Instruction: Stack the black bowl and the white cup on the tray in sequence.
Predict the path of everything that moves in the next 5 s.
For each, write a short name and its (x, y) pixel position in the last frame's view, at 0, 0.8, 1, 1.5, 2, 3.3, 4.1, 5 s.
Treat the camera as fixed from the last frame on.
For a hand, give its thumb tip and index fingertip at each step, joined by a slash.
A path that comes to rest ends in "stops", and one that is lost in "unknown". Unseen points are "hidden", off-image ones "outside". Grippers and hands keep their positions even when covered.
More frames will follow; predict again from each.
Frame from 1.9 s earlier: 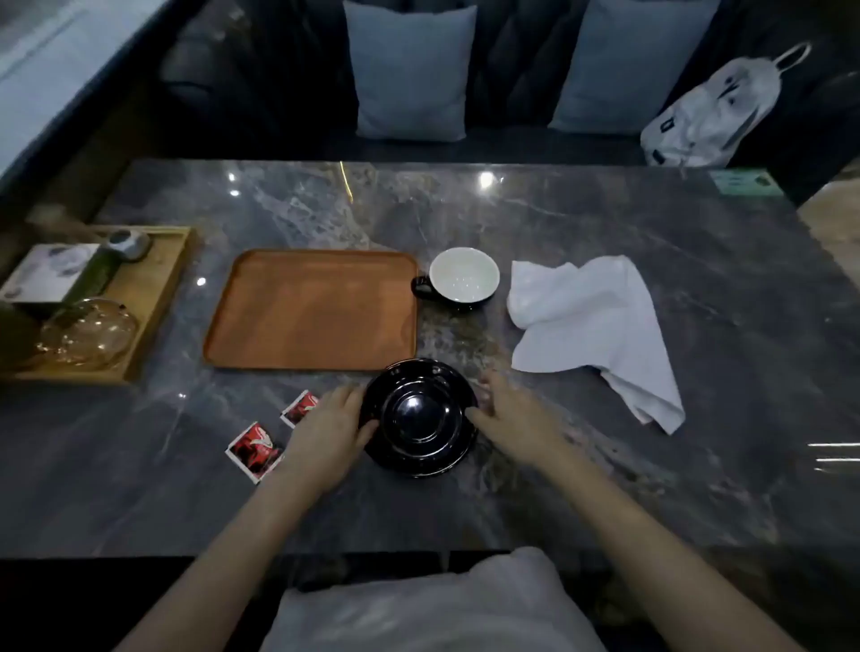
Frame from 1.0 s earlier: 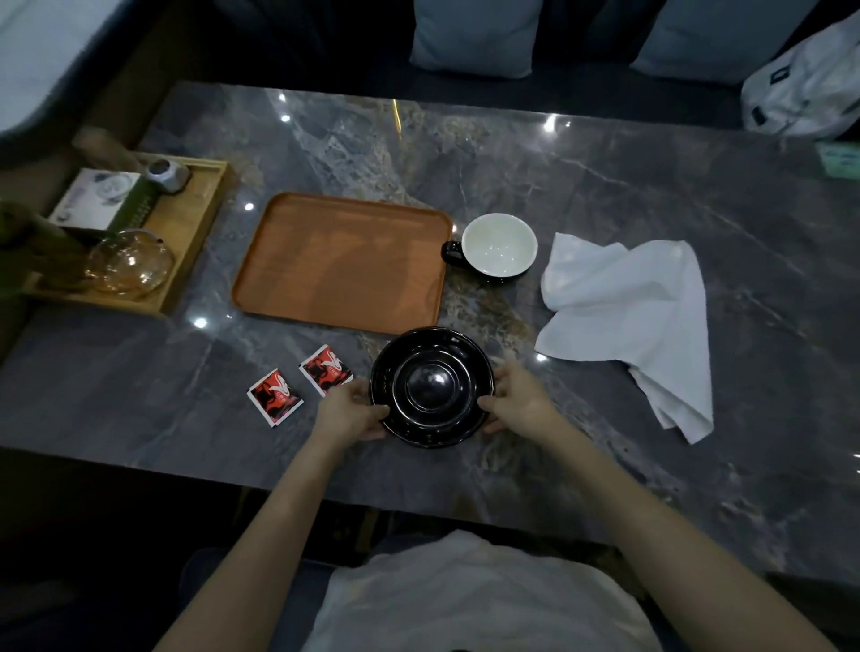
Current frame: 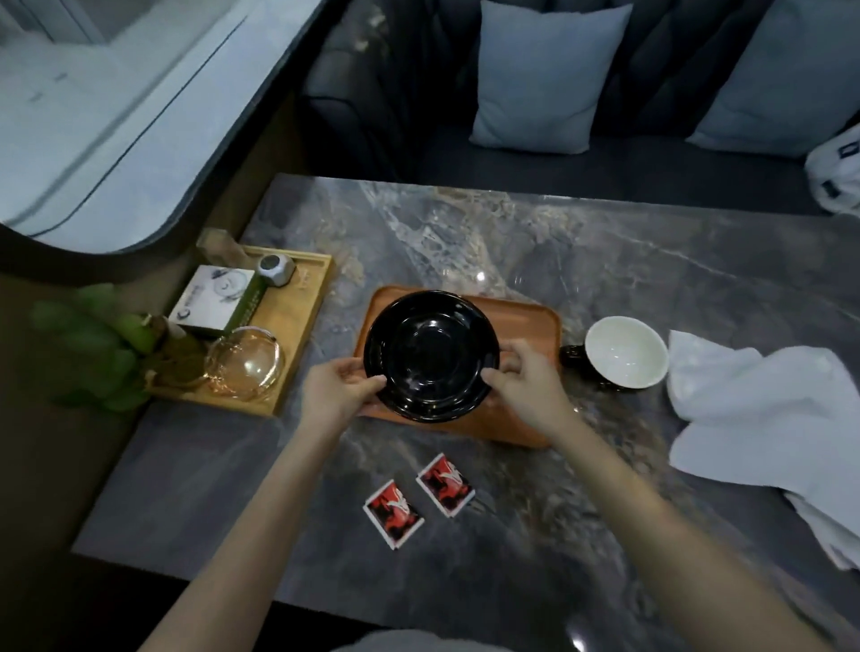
shallow glossy black bowl: (431, 356) (405, 353) (405, 352) (402, 350) (409, 363) stops
black cup with white interior: (623, 356) (623, 356) (623, 356) (623, 356) (623, 356) (594, 334) (399, 327) (397, 338)
left hand: (381, 381)/(372, 369) (363, 365)/(353, 365) (362, 364)/(352, 364) (366, 354)/(350, 358) (514, 347)/(502, 343) (540, 361)/(538, 354) (358, 361)/(361, 345) (358, 369)/(357, 352)
right hand: (484, 372)/(488, 350) (443, 362)/(450, 343) (442, 360)/(448, 344) (446, 352)/(458, 350) (624, 323)/(617, 316) (642, 321)/(626, 327) (436, 307)/(423, 297) (433, 317)/(423, 305)

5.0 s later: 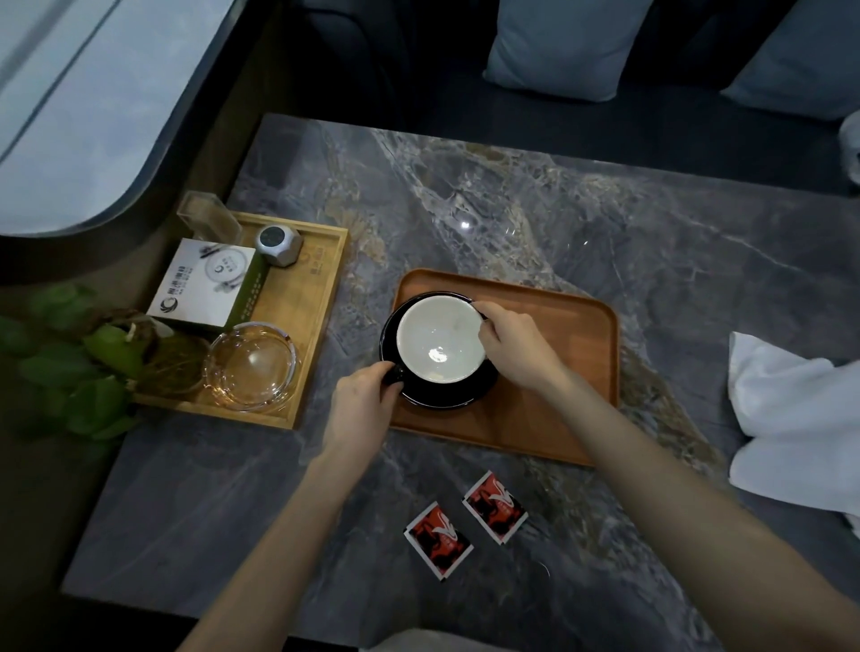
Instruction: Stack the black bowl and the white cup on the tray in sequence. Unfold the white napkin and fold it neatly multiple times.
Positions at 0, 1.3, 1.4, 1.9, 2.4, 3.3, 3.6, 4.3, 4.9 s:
white cloth napkin: (804, 428) (804, 428) (804, 428) (804, 428) (828, 419) outside outside (800, 478) (748, 469)
left hand: (398, 381)/(393, 358) (678, 369)/(651, 362) (758, 406)/(725, 392) (807, 517)/(786, 458) (833, 493)/(814, 471) outside outside (807, 362)/(798, 371) (738, 336)/(713, 303)
right hand: (486, 319)/(469, 300) (767, 370)/(745, 378) (833, 389)/(803, 388) (834, 519)/(831, 461) outside/(851, 480) outside outside outside (854, 367)/outside

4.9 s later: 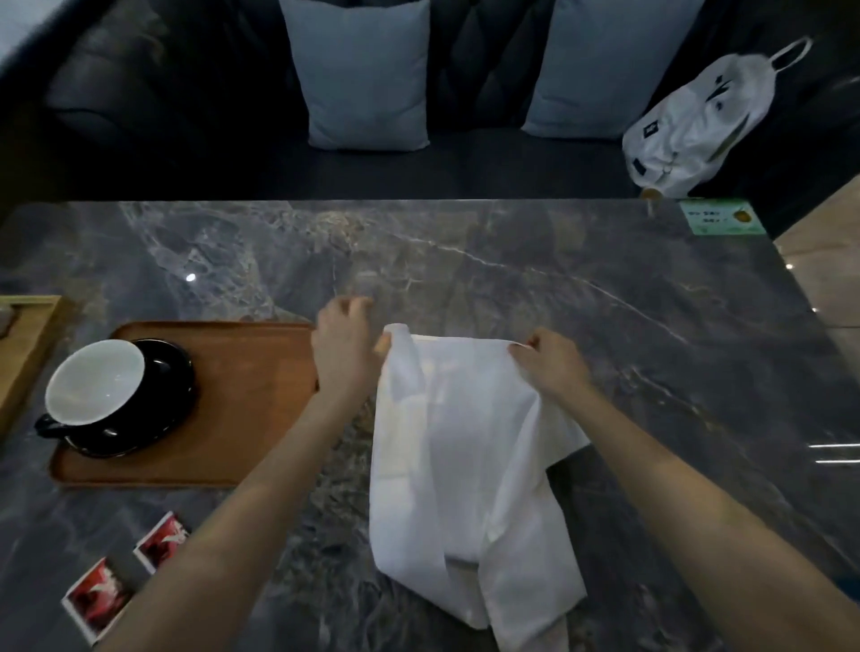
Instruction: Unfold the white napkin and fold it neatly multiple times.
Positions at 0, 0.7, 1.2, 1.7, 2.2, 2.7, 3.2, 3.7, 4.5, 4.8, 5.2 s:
white cloth napkin: (470, 460) (469, 475) (456, 464) (446, 447) (451, 449) (436, 491) (439, 491) (436, 498) (463, 489) (473, 492) (476, 492)
left hand: (384, 333)/(362, 307) (428, 472)/(417, 462) (354, 440)/(371, 446) (361, 453)/(343, 452) (438, 532)/(447, 514) (339, 628)/(355, 628) (340, 605)/(367, 573) (450, 555)/(442, 504) (463, 541)/(432, 467) (468, 566)/(432, 468) (528, 556)/(504, 472)
right hand: (514, 343)/(526, 357) (439, 401)/(440, 370) (446, 403)/(437, 374) (449, 400)/(445, 372) (437, 454)/(451, 404) (437, 470)/(448, 409) (450, 471)/(445, 438) (472, 582)/(456, 544) (662, 552)/(638, 554) (651, 533)/(636, 511) (636, 488)/(617, 484)

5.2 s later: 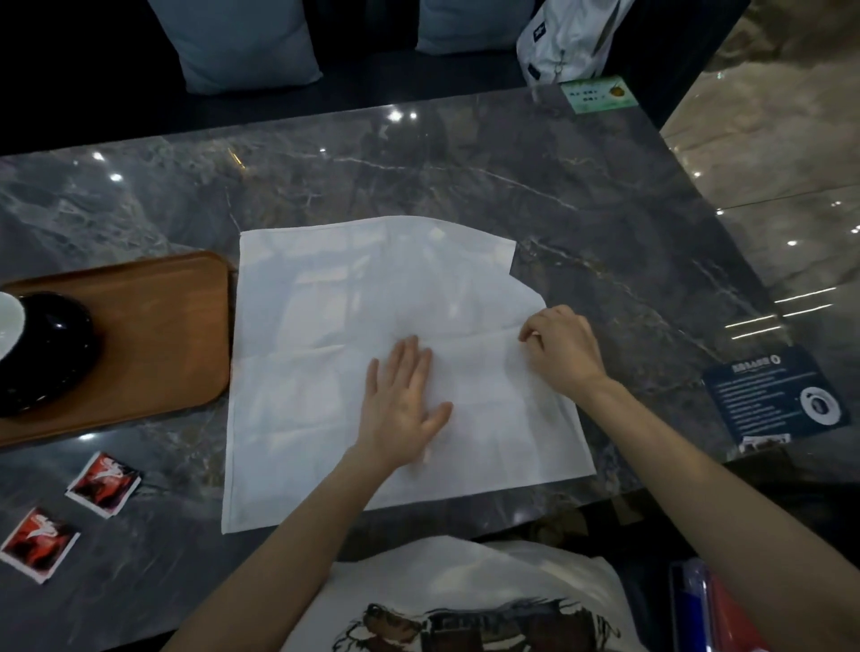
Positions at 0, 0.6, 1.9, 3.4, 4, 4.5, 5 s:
white cloth napkin: (396, 360) (394, 364) (398, 349) (406, 403) (402, 417) stops
left hand: (449, 400)/(423, 344) (476, 365)/(456, 332) (357, 239)/(348, 221) (309, 437)/(334, 404) (321, 494)/(340, 488) (318, 500)/(349, 483) (312, 494)/(346, 472)
right hand: (537, 328)/(524, 332) (491, 249)/(502, 239) (422, 223)/(423, 211) (512, 385)/(501, 400) (500, 454)/(492, 465) (506, 452)/(497, 460) (516, 448)/(501, 454)

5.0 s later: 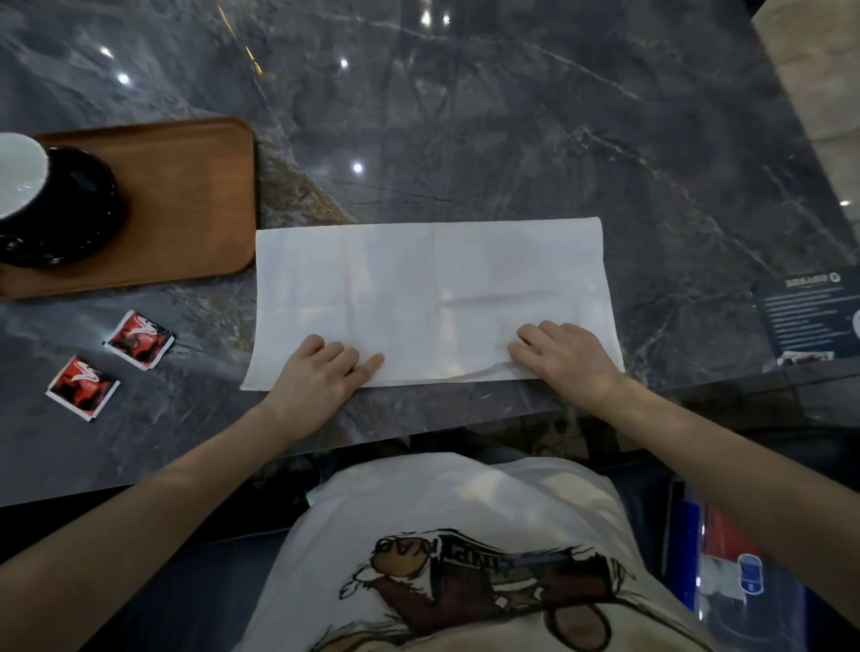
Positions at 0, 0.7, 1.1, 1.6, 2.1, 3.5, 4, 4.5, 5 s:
white cloth napkin: (433, 304) (434, 303) (428, 306) (427, 307) (436, 304) (434, 300) (434, 259) stops
left hand: (340, 365)/(374, 349) (453, 375)/(473, 361) (481, 369)/(496, 361) (478, 375)/(495, 372) (439, 366)/(445, 361) (433, 280)/(424, 232) (430, 210)/(421, 174) (377, 220)/(362, 189) (377, 224)/(361, 188)
right hand: (546, 342)/(529, 347) (532, 363)/(526, 360) (600, 363)/(589, 363) (611, 365)/(605, 372) (451, 323)/(450, 293) (444, 275)/(467, 229) (426, 203)/(430, 171) (523, 197)/(552, 167) (463, 262)/(478, 233)

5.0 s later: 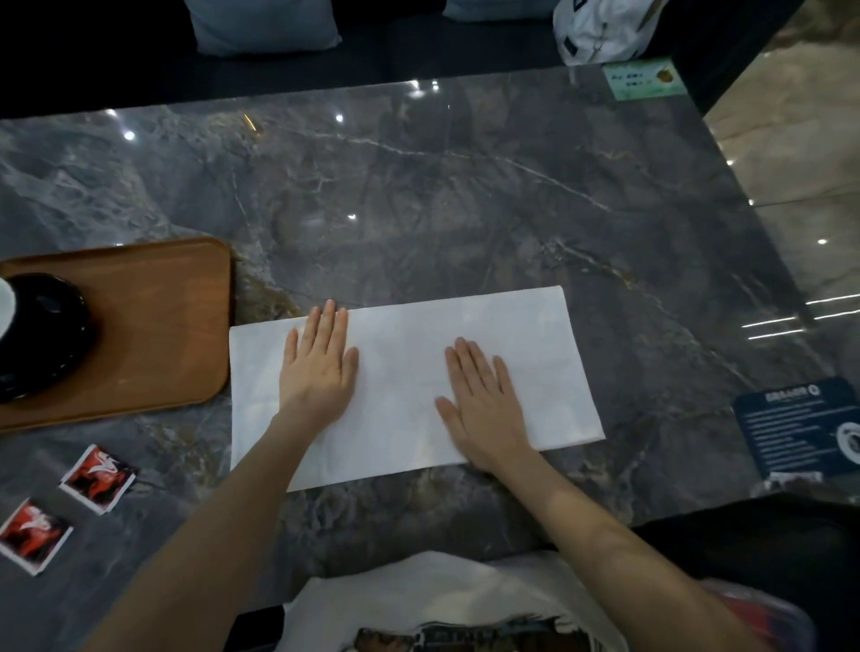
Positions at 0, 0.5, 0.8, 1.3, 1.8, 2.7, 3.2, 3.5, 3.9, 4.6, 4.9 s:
white cloth napkin: (411, 383) (412, 390) (414, 387) (410, 387) (413, 385) (412, 389) (412, 389) (371, 398) (345, 404) (320, 400) (320, 399)
left hand: (352, 343)/(337, 306) (435, 397)/(422, 348) (355, 421)/(343, 377) (347, 385)/(327, 343) (301, 353)/(267, 321) (448, 394)/(435, 350) (447, 375)/(439, 346) (464, 346)/(458, 334) (333, 408)/(329, 387) (230, 456)/(235, 465) (229, 461)/(229, 480)
right hand: (438, 389)/(455, 349) (500, 393)/(528, 346) (499, 394)/(528, 348) (393, 402)/(406, 351) (391, 408)/(403, 356) (542, 319)/(547, 296) (514, 302)/(519, 293) (433, 298)/(421, 284) (307, 298)/(309, 292) (240, 321)/(254, 330) (237, 320)/(248, 326)

